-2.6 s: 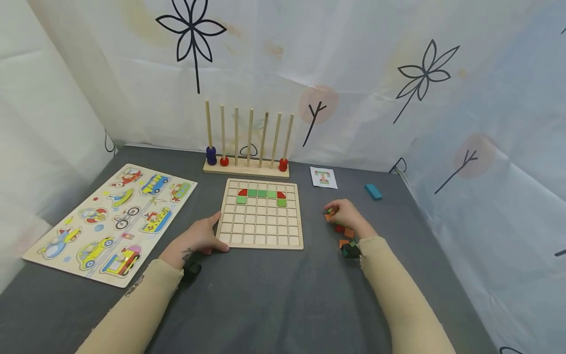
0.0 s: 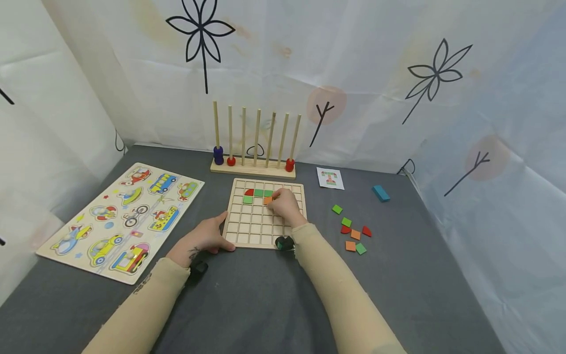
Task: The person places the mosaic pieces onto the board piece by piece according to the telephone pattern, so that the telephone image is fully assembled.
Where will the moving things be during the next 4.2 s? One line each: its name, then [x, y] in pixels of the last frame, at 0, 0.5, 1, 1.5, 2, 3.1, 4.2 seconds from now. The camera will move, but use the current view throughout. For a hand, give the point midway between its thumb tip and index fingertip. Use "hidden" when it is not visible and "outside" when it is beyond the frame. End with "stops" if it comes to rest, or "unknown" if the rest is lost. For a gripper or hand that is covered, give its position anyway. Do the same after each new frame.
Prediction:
orange square tile: [356, 234] [356, 234] [356, 234] [356, 234] [356, 233] [277, 204] [268, 210]
right hand: [267, 202] [274, 195] [324, 213] [358, 235] [357, 237] [276, 205] [268, 207]

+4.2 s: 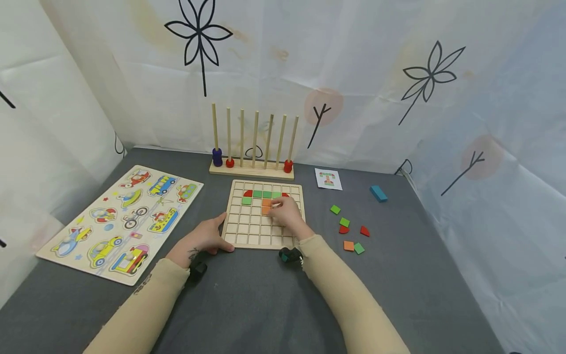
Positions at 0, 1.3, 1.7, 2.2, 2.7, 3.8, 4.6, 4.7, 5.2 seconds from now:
orange square tile: [348, 246] [349, 245] [344, 236] [304, 214] [275, 214] [266, 219] stops
right hand: [267, 208] [349, 248] [343, 239] [301, 217] [274, 217] [270, 218] [367, 228] [368, 233] [364, 230]

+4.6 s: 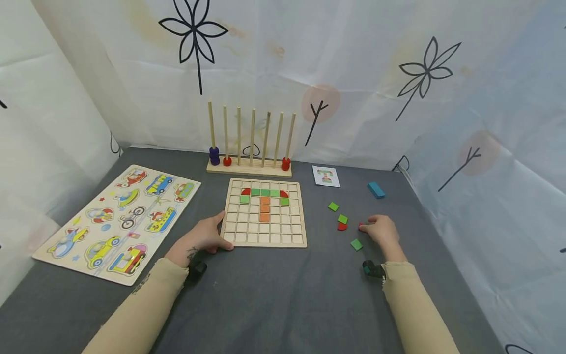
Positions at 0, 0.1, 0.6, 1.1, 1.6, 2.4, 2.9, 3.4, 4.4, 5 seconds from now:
red quarter-circle tile: [362, 226] [363, 227] [362, 223] [324, 215] [285, 207] [274, 216] stops
red quarter-circle tile: [342, 227] [342, 227] [342, 227] [342, 227] [342, 227] [342, 227] [342, 227] hidden hidden [275, 203]
right hand: [365, 225] [366, 229] [361, 227] [336, 207] [281, 211] [269, 218] [270, 217] [322, 212] [339, 225] [271, 205]

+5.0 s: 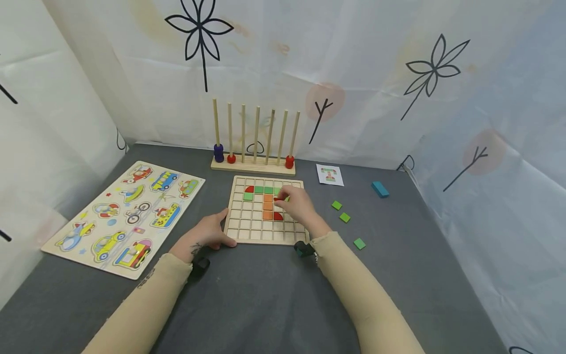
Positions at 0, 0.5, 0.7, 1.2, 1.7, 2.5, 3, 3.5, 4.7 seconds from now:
red quarter-circle tile: [279, 201] [255, 213] stops
green square tile: [359, 244] [359, 244] [359, 244] [359, 244] [359, 244] [360, 242] [351, 226] [296, 218] [278, 225]
right hand: [274, 203] [252, 212] [253, 213] [253, 214] [297, 199] [361, 246] [351, 229] [295, 220] [292, 212]

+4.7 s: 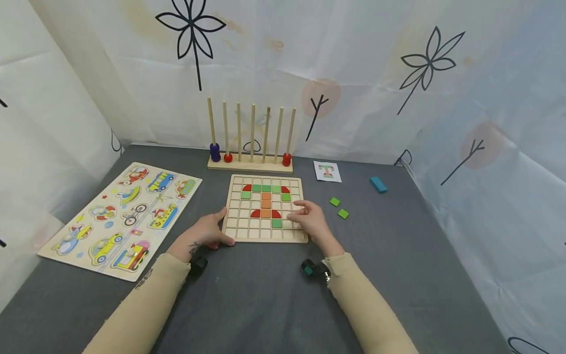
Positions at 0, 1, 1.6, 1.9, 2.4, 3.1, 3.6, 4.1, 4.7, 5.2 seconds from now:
green square tile: [343, 213] [342, 214] [305, 207] [277, 215] [267, 222] stops
green square tile: [334, 202] [334, 202] [334, 202] [334, 202] [334, 202] [335, 201] [335, 201] [331, 201] [282, 200] [260, 218]
right hand: [289, 210] [343, 218] [304, 209] [277, 218] [265, 223] [316, 192] [335, 203] [331, 204] [282, 202] [257, 219]

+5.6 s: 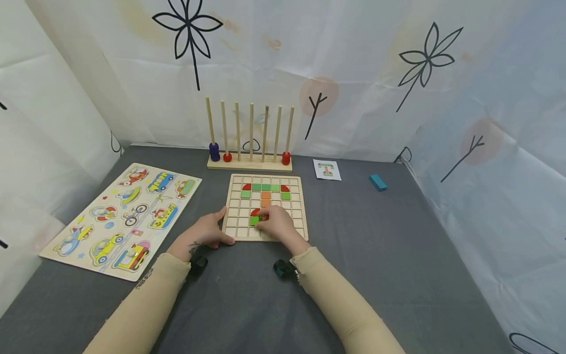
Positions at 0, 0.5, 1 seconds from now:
left hand: [227, 224] [227, 225] [231, 192]
right hand: [253, 222] [256, 210] [280, 177]

